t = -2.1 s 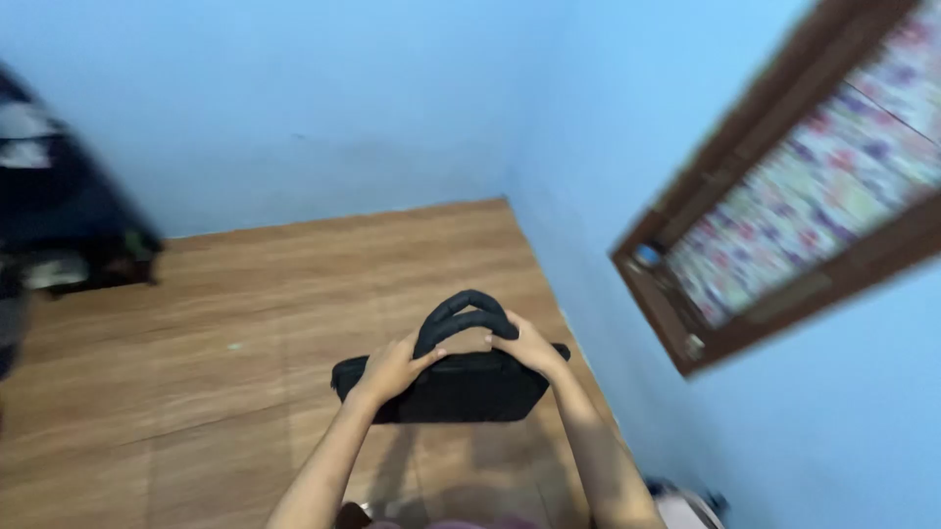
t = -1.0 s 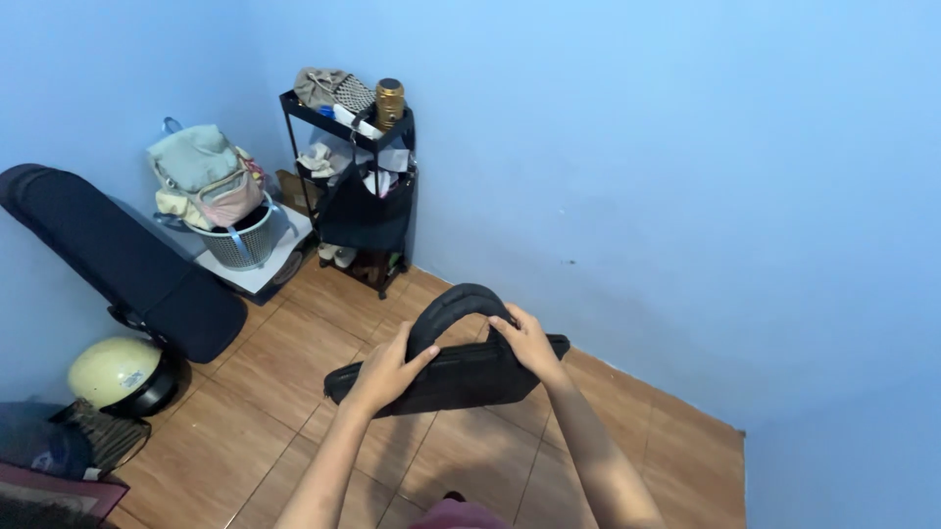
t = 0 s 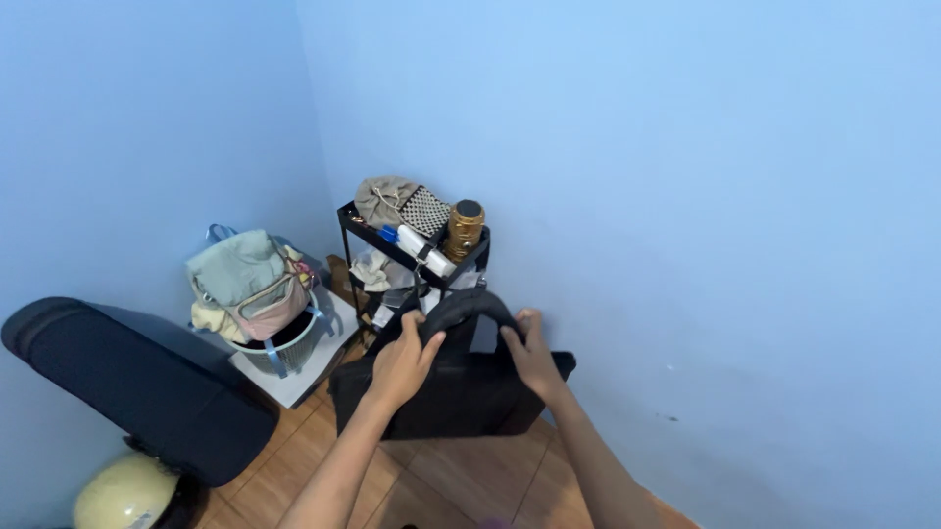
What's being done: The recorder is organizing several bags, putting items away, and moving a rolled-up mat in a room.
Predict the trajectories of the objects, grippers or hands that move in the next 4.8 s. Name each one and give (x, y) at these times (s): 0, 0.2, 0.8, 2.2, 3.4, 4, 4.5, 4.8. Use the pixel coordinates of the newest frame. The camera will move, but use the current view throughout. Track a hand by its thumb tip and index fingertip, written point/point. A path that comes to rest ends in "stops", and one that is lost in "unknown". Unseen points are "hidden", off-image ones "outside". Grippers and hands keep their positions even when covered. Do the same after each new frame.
black quilted laptop bag: (459, 392) (456, 370) (468, 294) (460, 297) stops
left hand: (439, 333)/(418, 318) (438, 299)/(420, 287) (450, 211)/(436, 208) (441, 219)/(437, 204) (442, 337)/(461, 328) (523, 494)/(539, 462) outside outside
right hand: (504, 330)/(515, 321) (501, 297)/(513, 288) (493, 204)/(505, 200) (495, 224)/(493, 215) (546, 325)/(527, 315) (633, 445)/(592, 426) outside outside

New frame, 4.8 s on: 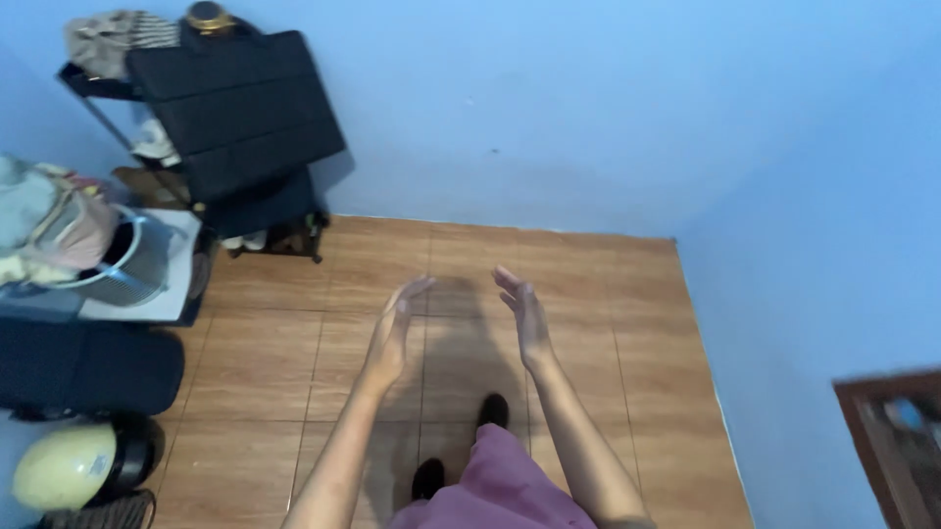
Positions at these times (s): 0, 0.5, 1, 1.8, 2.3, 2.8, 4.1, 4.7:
left hand: (400, 301)/(428, 281) (644, 442)/(665, 436) outside outside outside outside outside outside
right hand: (531, 283)/(500, 270) (756, 506)/(713, 453) outside outside outside outside outside outside

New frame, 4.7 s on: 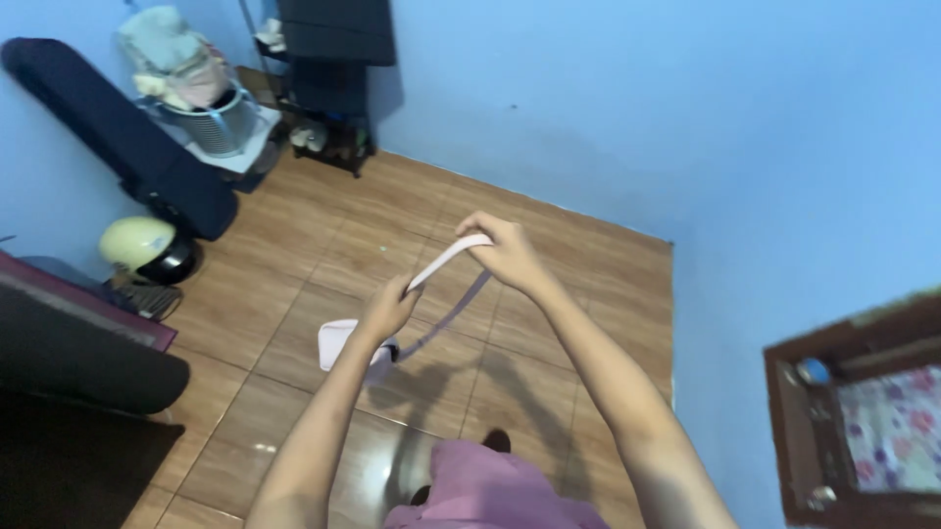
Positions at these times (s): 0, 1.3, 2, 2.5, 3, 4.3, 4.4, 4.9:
small pink shoulder bag: (350, 348) (366, 113) (355, 30) outside (354, 36) (376, 56) stops
left hand: (419, 290)/(418, 284) (307, 20)/(307, 27) outside outside outside outside outside outside
right hand: (470, 243)/(460, 232) outside/(429, 9) outside outside outside outside outside outside

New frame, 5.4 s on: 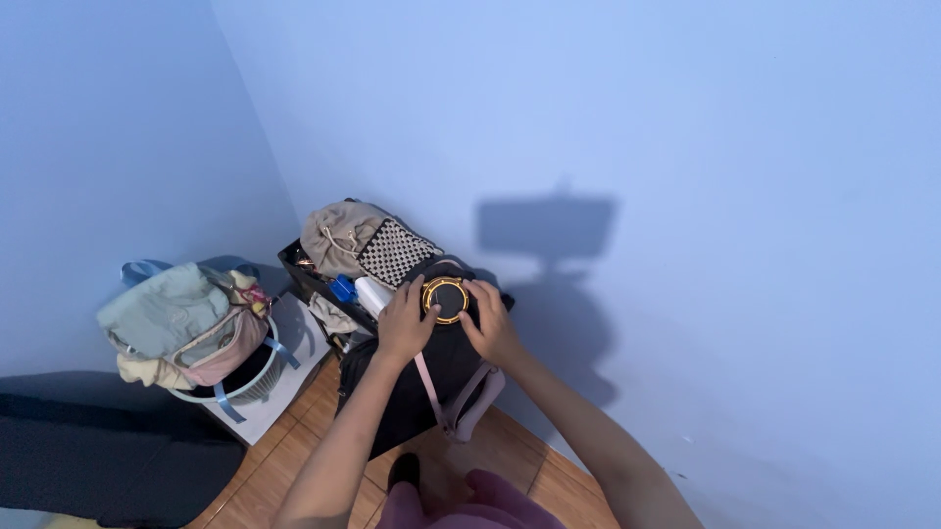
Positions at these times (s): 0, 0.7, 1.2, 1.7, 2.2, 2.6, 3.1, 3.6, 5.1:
gold bottle with black lid: (445, 301) (427, 286) (436, 295) (451, 299) stops
left hand: (439, 309)/(420, 276) (414, 287)/(405, 266) (424, 304)/(410, 273) (454, 346)/(453, 317) (510, 458)/(519, 432) outside outside outside unknown
right hand: (461, 315)/(468, 282) (435, 300)/(442, 268) (448, 316)/(452, 279) (487, 344)/(492, 309) (565, 418)/(550, 388) outside/(591, 486) outside outside unknown

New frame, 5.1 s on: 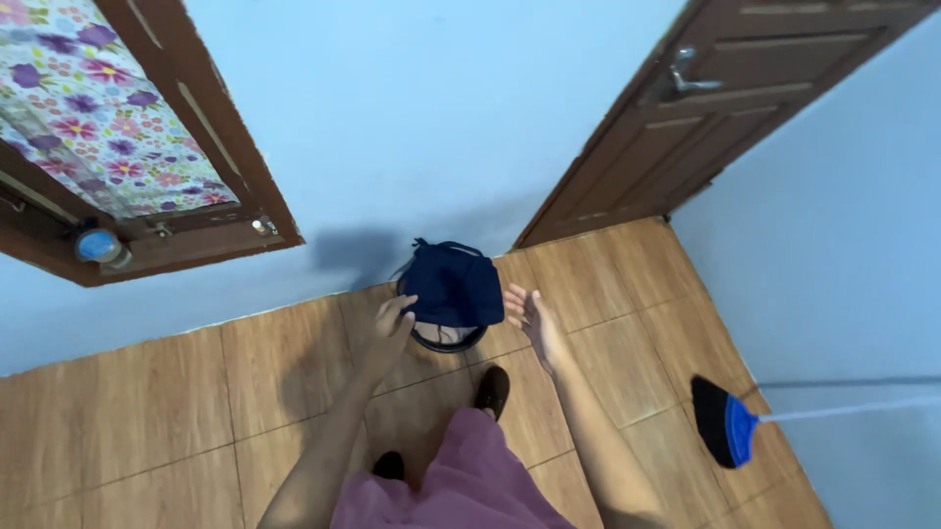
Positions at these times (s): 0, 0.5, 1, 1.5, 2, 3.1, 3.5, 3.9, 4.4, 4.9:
navy canvas tote bag: (451, 287) (451, 287) (449, 293) (462, 282) (465, 331) outside outside outside outside outside
left hand: (411, 315)/(413, 297) (414, 269)/(408, 259) (420, 302)/(402, 290) (465, 253)/(463, 259) (463, 277)/(468, 282) outside outside outside outside outside
right hand: (538, 291)/(511, 285) (466, 256)/(460, 256) (455, 273)/(453, 269) (467, 265)/(459, 231) (457, 279)/(438, 270) outside outside outside outside unknown

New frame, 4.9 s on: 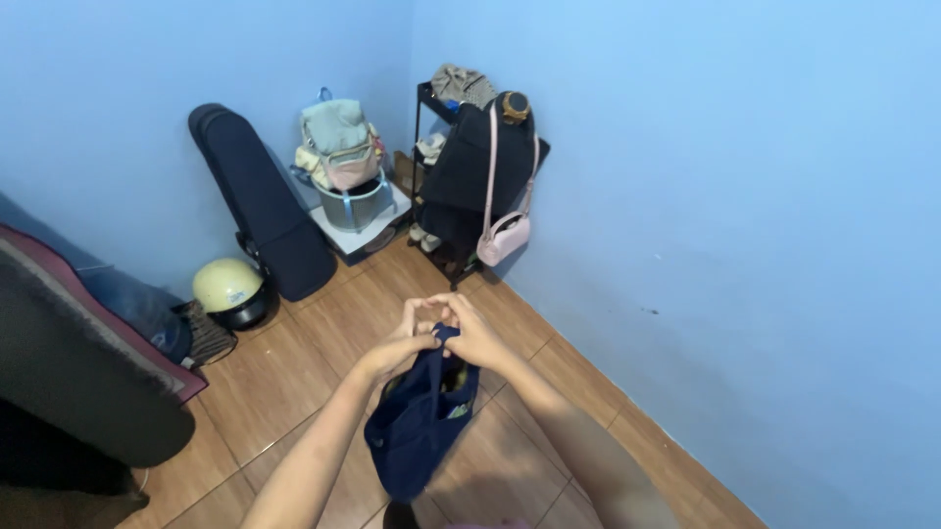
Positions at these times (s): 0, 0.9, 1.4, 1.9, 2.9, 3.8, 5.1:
navy canvas tote bag: (421, 419) (362, 225) (378, 154) (366, 147) (494, 146) (512, 161) (511, 163)
left hand: (436, 342)/(439, 309) (383, 164)/(388, 142) (363, 121)/(365, 107) (380, 99)/(376, 111) (504, 81)/(502, 97) (504, 109)/(499, 97) (480, 151)/(480, 141)
right hand: (437, 333)/(431, 303) (383, 199)/(376, 192) (391, 119)/(388, 120) (432, 120)/(435, 113) (550, 67)/(552, 71) (532, 92)/(528, 92) (490, 157)/(503, 137)

